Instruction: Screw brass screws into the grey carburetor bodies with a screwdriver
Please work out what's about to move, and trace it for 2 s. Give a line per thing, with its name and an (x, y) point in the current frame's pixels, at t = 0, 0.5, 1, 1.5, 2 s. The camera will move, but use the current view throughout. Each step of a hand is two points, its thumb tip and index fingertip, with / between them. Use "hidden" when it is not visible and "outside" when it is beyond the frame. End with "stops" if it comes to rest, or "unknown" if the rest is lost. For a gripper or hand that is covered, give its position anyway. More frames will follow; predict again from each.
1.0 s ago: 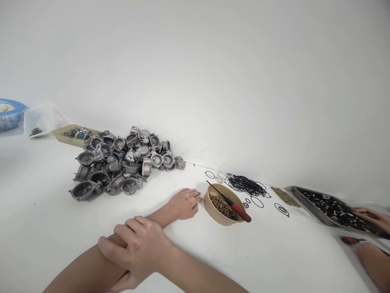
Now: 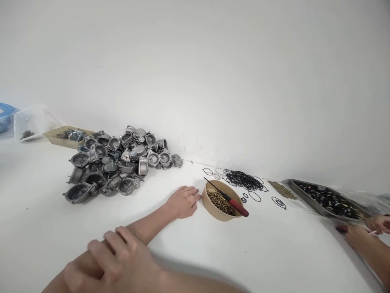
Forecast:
right hand: (79, 284)/(75, 259) (87, 276)/(74, 269) (95, 279)/(72, 271) (97, 273)/(73, 260) outside/(70, 271)

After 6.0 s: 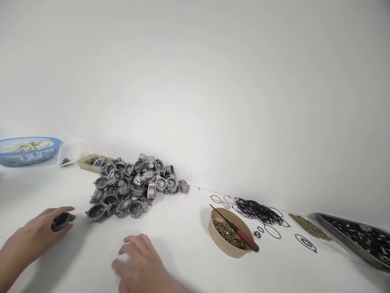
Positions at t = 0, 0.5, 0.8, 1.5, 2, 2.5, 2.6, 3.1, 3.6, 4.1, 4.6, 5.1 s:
grey carburetor body: (62, 221) (158, 226) (180, 233) (175, 229) (176, 227) (177, 228) (176, 228) (177, 229) (176, 230) (173, 226) (176, 229) (175, 230)
grey carburetor bowl cover: (172, 184) (172, 184) (172, 184) (172, 184) (172, 184) (172, 184) (172, 184) (181, 180) (178, 218) (176, 221) (178, 226) (177, 227)
left hand: (68, 218)/(72, 211) (162, 238)/(168, 225) (183, 250)/(191, 237) (176, 249)/(180, 215) (178, 248)/(182, 222) (178, 249)/(181, 224) (178, 247)/(181, 225) (178, 248)/(182, 225) (179, 245)/(181, 223) (180, 241)/(181, 216) stops
right hand: (114, 276)/(114, 268) (186, 231)/(180, 226) (191, 229)/(186, 221) (181, 200)/(179, 187) (170, 193)/(170, 174) (169, 189)/(173, 175) (169, 187)/(173, 176) (178, 184)/(181, 174) (188, 219)/(174, 212) (180, 237)/(166, 227) (236, 224)/(237, 219) (235, 228)/(239, 233)

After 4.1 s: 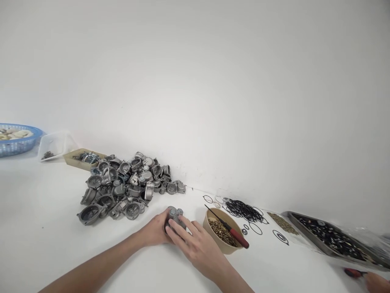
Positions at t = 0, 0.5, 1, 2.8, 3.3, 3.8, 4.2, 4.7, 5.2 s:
red-handled screwdriver: (231, 230) (227, 227) (229, 224) (244, 222) (246, 221) (229, 228) (223, 227) stops
grey carburetor bowl cover: (177, 222) (178, 226) (177, 227) hidden (175, 230) stops
right hand: (182, 238)/(167, 228) (230, 222)/(230, 218) (229, 227)/(232, 231) (240, 215)/(245, 221) (243, 213)/(247, 221) (227, 219)/(229, 226) (222, 218)/(224, 225) stops

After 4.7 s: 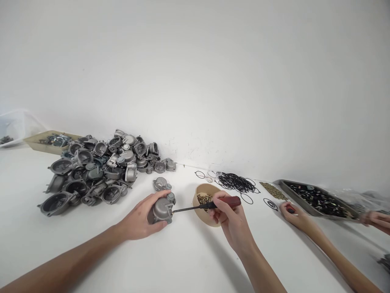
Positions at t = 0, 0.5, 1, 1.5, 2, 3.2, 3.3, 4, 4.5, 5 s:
red-handled screwdriver: (213, 204) (213, 204) (214, 197) (190, 188) (184, 189) (181, 188) stops
right hand: (212, 196)/(215, 203) (211, 196)/(213, 203) (213, 190)/(214, 197) (186, 179)/(195, 185) (179, 179)/(187, 185) (181, 187)/(179, 165) (179, 190)/(179, 166) (181, 187)/(179, 164) (183, 187)/(180, 162) (180, 191)/(179, 164)

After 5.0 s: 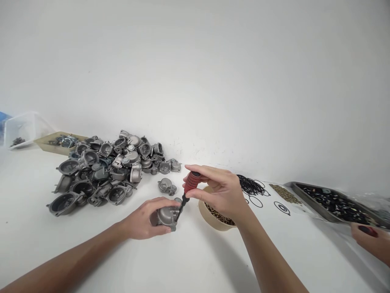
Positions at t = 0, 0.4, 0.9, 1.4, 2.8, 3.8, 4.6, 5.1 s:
red-handled screwdriver: (186, 195) (191, 191) (215, 176) (212, 179) (208, 198) (189, 204) stops
right hand: (186, 195)/(185, 168) (192, 187)/(194, 159) (211, 169)/(212, 160) (208, 171)/(206, 162) (210, 192)/(211, 167) (188, 201)/(183, 175) stops

